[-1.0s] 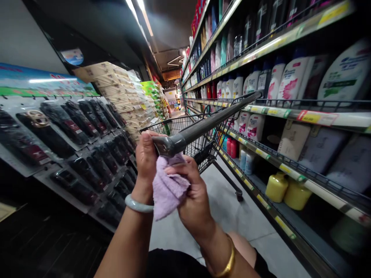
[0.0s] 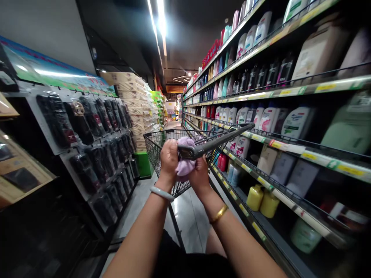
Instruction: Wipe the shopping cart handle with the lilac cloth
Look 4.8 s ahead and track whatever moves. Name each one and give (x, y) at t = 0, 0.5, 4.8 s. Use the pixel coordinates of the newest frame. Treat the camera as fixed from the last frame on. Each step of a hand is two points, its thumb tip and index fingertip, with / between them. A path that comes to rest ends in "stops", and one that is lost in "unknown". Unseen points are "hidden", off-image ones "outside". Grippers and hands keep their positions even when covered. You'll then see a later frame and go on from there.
lilac cloth: (185, 159) (195, 147) (191, 162)
dark wire shopping cart: (183, 158) (184, 167) (170, 171)
left hand: (174, 142)/(178, 151) (161, 145)/(172, 153) (155, 149)/(166, 156)
right hand: (186, 157)/(185, 148) (199, 153)/(190, 148) (193, 141)/(188, 140)

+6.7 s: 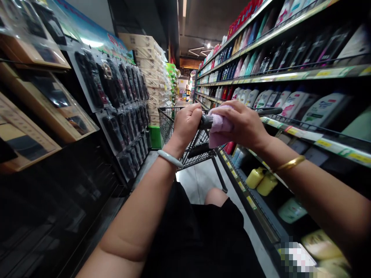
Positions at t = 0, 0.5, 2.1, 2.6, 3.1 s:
lilac cloth: (219, 127) (220, 133) (241, 116) (245, 117) (220, 130)
dark wire shopping cart: (194, 139) (207, 141) (213, 128) (214, 123) (215, 119)
left hand: (203, 104)/(196, 119) (225, 102)/(213, 111) (202, 108)/(192, 111) unknown
right hand: (215, 128)/(213, 113) (218, 125)/(216, 111) (239, 114)/(238, 102) (248, 112)/(249, 106) (214, 124)/(226, 116)

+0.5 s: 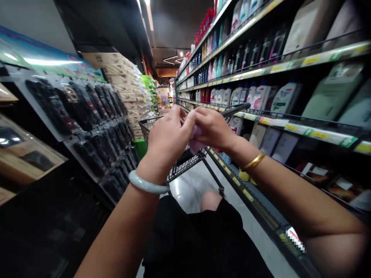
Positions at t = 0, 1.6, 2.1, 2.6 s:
lilac cloth: (195, 141) (211, 120) (216, 120) (199, 135)
dark wire shopping cart: (181, 153) (185, 138) (186, 133) (187, 128)
left hand: (188, 112)/(181, 122) (168, 121)/(160, 125) unknown
right hand: (192, 132)/(186, 119) (208, 119)/(205, 107) (217, 115)/(218, 108) (193, 130)/(201, 120)

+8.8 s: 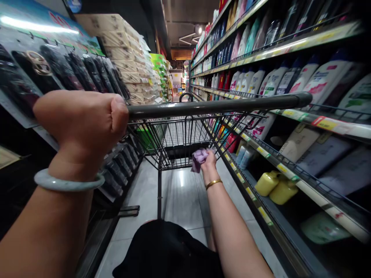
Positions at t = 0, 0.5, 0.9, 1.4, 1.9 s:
lilac cloth: (199, 160) (203, 157) (217, 141) (254, 131) (247, 133)
dark wire shopping cart: (183, 135) (185, 133) (200, 137) (211, 136) (199, 136)
left hand: (118, 104)/(115, 119) (113, 101)/(112, 118) (236, 86)/(220, 88) (236, 95)/(208, 111) (207, 98)/(183, 113)

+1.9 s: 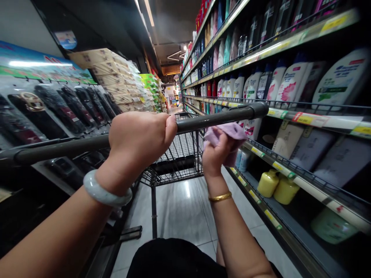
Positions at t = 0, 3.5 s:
lilac cloth: (227, 139) (216, 147)
dark wire shopping cart: (176, 151) (161, 154)
left hand: (174, 117)/(160, 131) (208, 103)/(193, 125)
right hand: (209, 139)/(209, 128) (220, 138)/(217, 132)

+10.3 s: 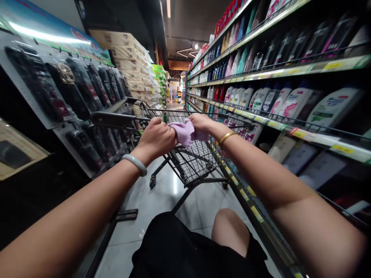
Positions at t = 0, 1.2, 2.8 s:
lilac cloth: (185, 132) (179, 139) (169, 146)
dark wire shopping cart: (194, 151) (186, 150) (184, 150)
left hand: (177, 135)/(168, 138) (157, 138)/(155, 137) (160, 128)/(155, 141)
right hand: (183, 129)/(186, 132) (168, 106)/(172, 107) (170, 123)/(170, 125)

